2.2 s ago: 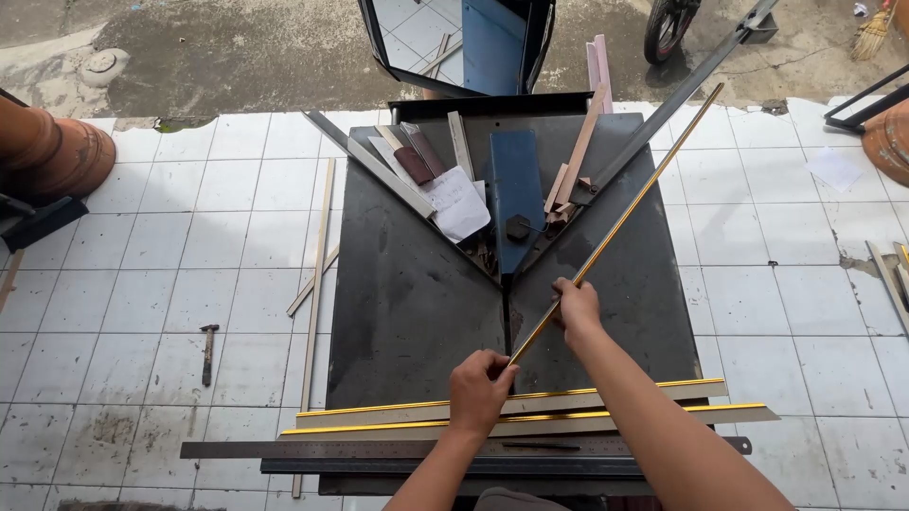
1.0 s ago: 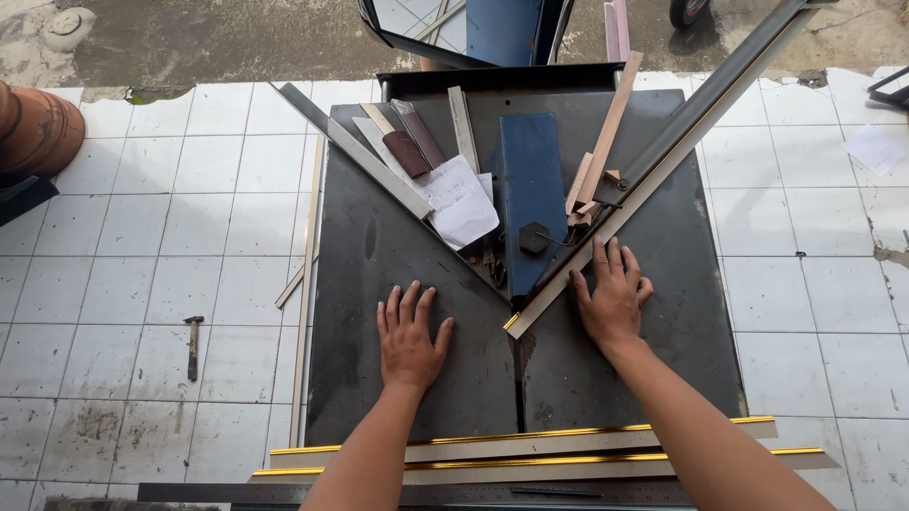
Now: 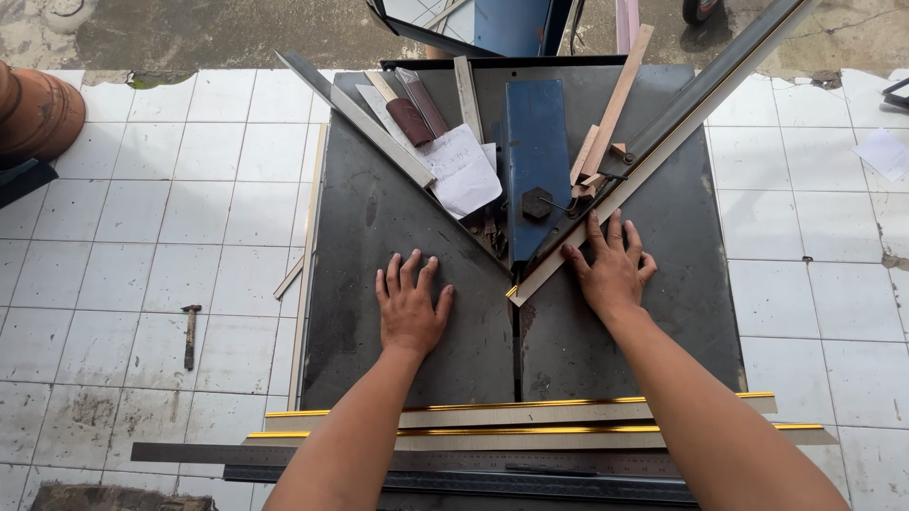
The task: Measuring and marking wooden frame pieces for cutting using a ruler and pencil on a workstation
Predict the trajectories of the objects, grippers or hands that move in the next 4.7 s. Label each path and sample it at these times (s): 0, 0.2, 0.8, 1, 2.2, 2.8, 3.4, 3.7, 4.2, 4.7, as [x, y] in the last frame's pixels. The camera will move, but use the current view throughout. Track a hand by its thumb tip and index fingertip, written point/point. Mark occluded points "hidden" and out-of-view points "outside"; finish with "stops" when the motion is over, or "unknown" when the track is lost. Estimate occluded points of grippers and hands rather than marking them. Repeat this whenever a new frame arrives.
long gold-edged frame moulding strip: [668, 142] [668, 130] [677, 166] [677, 167] [672, 173] [681, 187] [668, 172] [669, 172] [669, 173] [672, 147]
left hand: [451, 290]/[434, 263] [452, 270]/[437, 244] [452, 316]/[435, 289] [451, 315]/[435, 289] [451, 316]/[436, 289] [451, 312]/[435, 286] [453, 313]/[437, 286] [452, 313]/[436, 286] [452, 315]/[436, 288] [450, 285]/[436, 261]
right hand: [570, 247]/[591, 214] [568, 228]/[589, 196] [573, 272]/[595, 241] [572, 272]/[594, 240] [571, 281]/[594, 251] [558, 312]/[550, 306] [578, 272]/[602, 239] [574, 268]/[604, 235] [572, 271]/[600, 239] [570, 244]/[597, 211]

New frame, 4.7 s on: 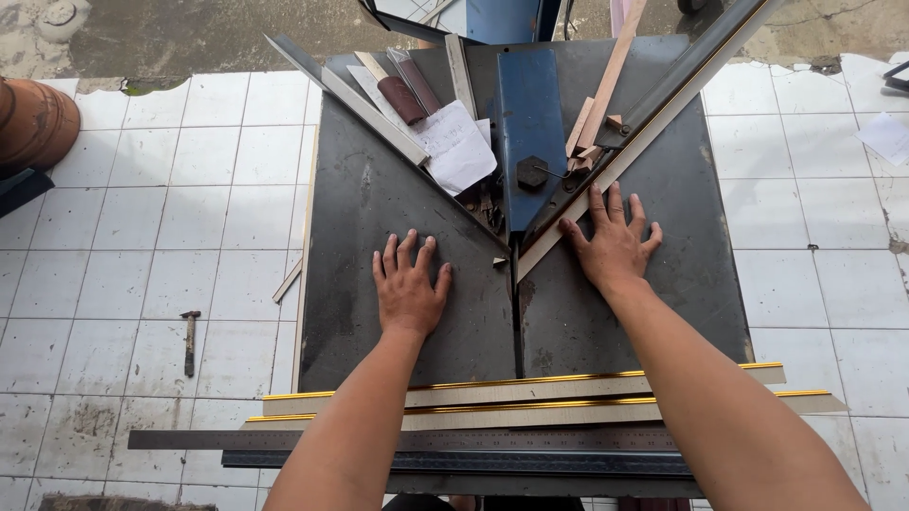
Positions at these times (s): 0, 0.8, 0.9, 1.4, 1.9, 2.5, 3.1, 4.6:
long gold-edged frame moulding strip: [665, 116] [663, 148] [661, 149] [669, 163] [660, 146] stops
left hand: [447, 267]/[432, 244] [446, 295]/[431, 271] stops
right hand: [566, 221]/[593, 188] [569, 259]/[599, 225] [555, 278]/[556, 255] [559, 286]/[549, 279] [557, 257]/[585, 223] stops

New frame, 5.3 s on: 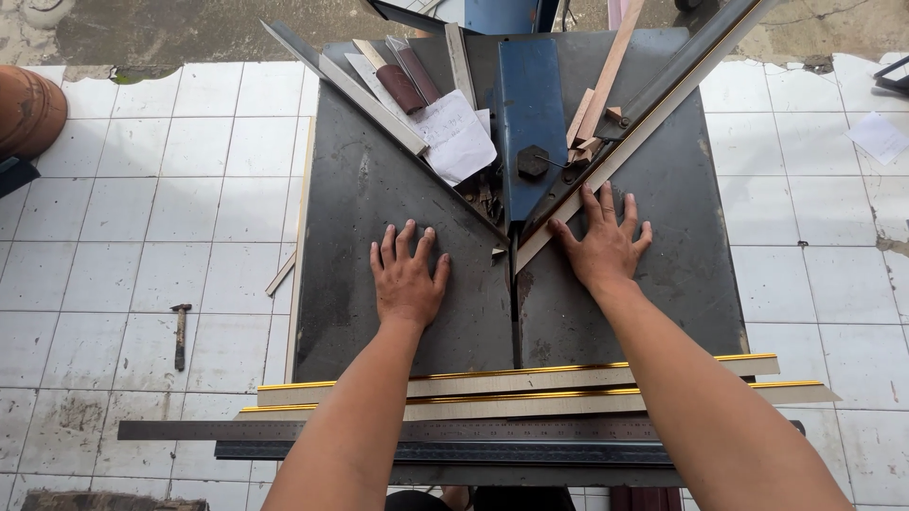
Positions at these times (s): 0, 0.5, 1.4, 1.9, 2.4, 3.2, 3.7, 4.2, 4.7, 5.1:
long gold-edged frame moulding strip: [658, 111] [655, 101] [652, 131] [652, 107] [649, 105] [648, 107] [647, 80] [651, 92] [649, 93] [647, 84]
left hand: [446, 257]/[432, 235] [446, 256]/[432, 234] [447, 253]/[432, 231] [447, 254]/[432, 233] [447, 253]/[431, 232] [447, 257]/[432, 234] [444, 227]/[429, 206] [445, 248]/[430, 226] [444, 247]/[430, 226] [444, 238]/[429, 216]
right hand: [555, 223]/[584, 188] [556, 219]/[583, 184] [557, 253]/[550, 247] [560, 218]/[598, 176] [555, 217]/[585, 179] [553, 221]/[583, 183] [550, 193]/[579, 155] [552, 213]/[581, 174] [552, 213]/[580, 174] [551, 201]/[580, 164]

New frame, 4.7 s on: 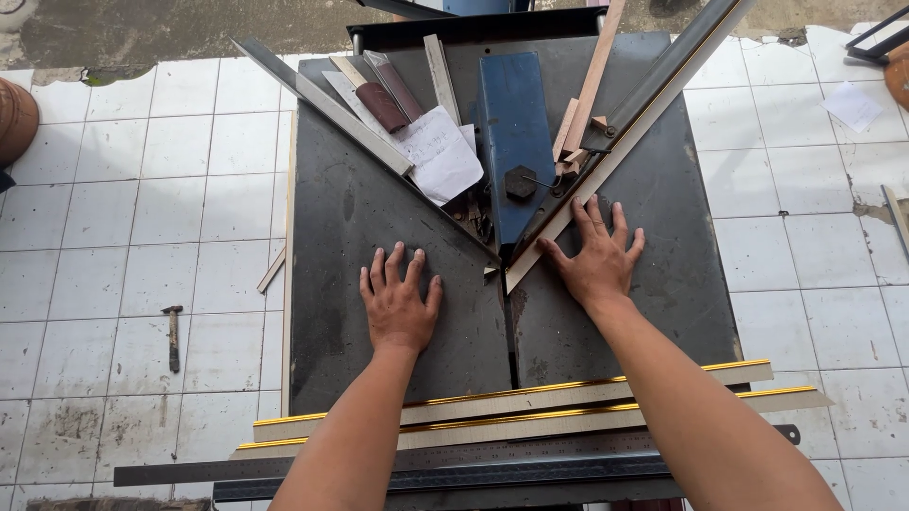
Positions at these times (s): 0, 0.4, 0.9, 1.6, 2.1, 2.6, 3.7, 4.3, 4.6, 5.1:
long gold-edged frame moulding strip: [642, 122] [640, 113] [643, 102] [637, 98] [643, 111] [639, 133] [643, 106] [638, 113] stops
left hand: [437, 279]/[422, 257] [438, 269]/[421, 246] [436, 259]/[420, 236] [435, 249]/[419, 226] [438, 268]/[421, 244] stops
right hand: [546, 241]/[573, 200] [544, 230]/[573, 191] [542, 221]/[572, 183] [541, 210]/[570, 172] [545, 227]/[573, 189] [535, 273]/[522, 255] [552, 217]/[578, 186] [544, 227]/[572, 190] stops

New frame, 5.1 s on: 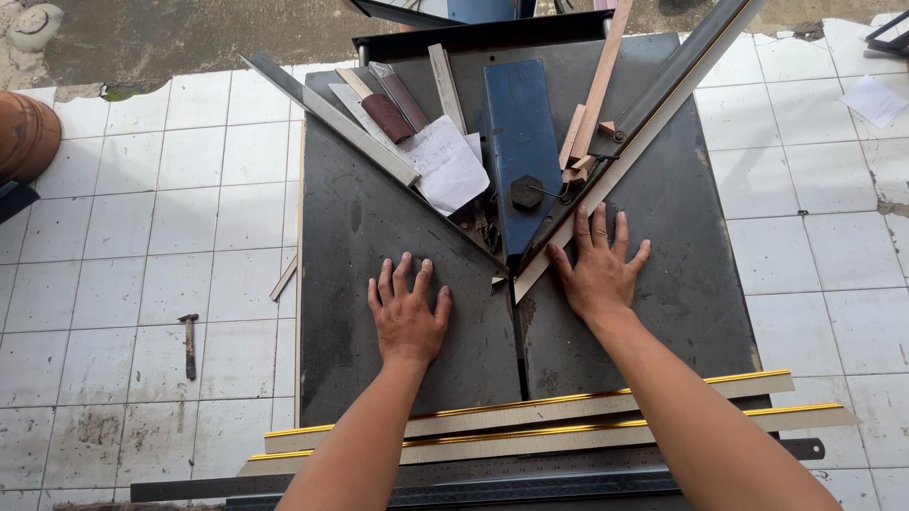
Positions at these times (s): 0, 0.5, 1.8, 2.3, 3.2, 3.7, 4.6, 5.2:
long gold-edged frame moulding strip: [648, 132] [635, 87] [648, 125] [649, 122] [650, 126] [651, 119] [653, 147] [649, 112]
left hand: [445, 290]/[430, 266] [441, 243]/[426, 220] [445, 284]/[430, 260] stops
right hand: [553, 245]/[580, 209] [546, 197]/[571, 163] [552, 239]/[579, 204] [551, 231]/[579, 196] [552, 235]/[581, 199] [555, 237]/[584, 204] [548, 278]/[545, 272] [557, 226]/[581, 191]

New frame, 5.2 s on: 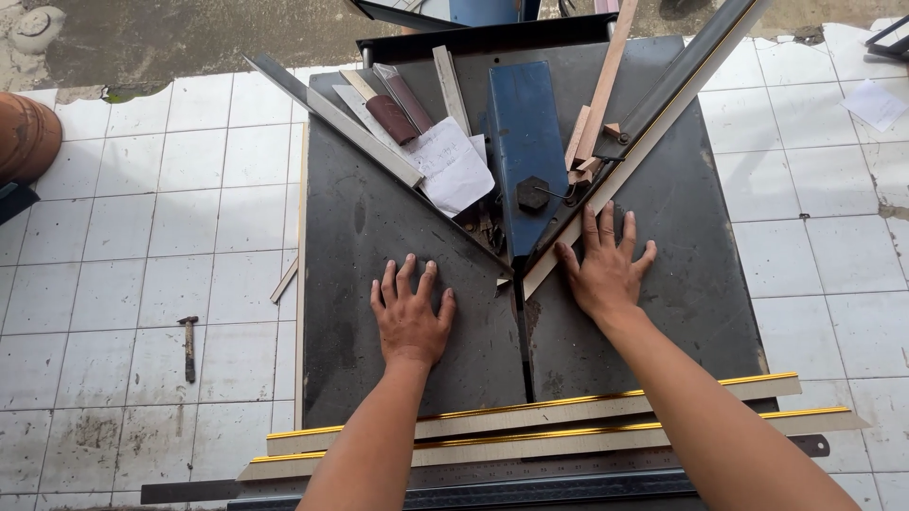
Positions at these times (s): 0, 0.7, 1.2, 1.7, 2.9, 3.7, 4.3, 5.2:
long gold-edged frame moulding strip: [655, 129] [652, 135] [655, 135] [654, 133] [657, 134] [654, 110] [664, 129] [754, 305]
left hand: [449, 293]/[434, 268] [449, 292]/[434, 268] [450, 292]/[435, 268] [450, 292]/[434, 268] [450, 292]/[435, 268] [449, 266]/[436, 242] [461, 323]/[449, 303] [503, 447]/[484, 425]
right hand: [562, 242]/[585, 207] [557, 250]/[584, 211] [557, 250]/[582, 210] [556, 250]/[582, 210] [556, 250]/[583, 211] [554, 224]/[579, 187] [568, 260]/[580, 227] [549, 406]/[523, 408]

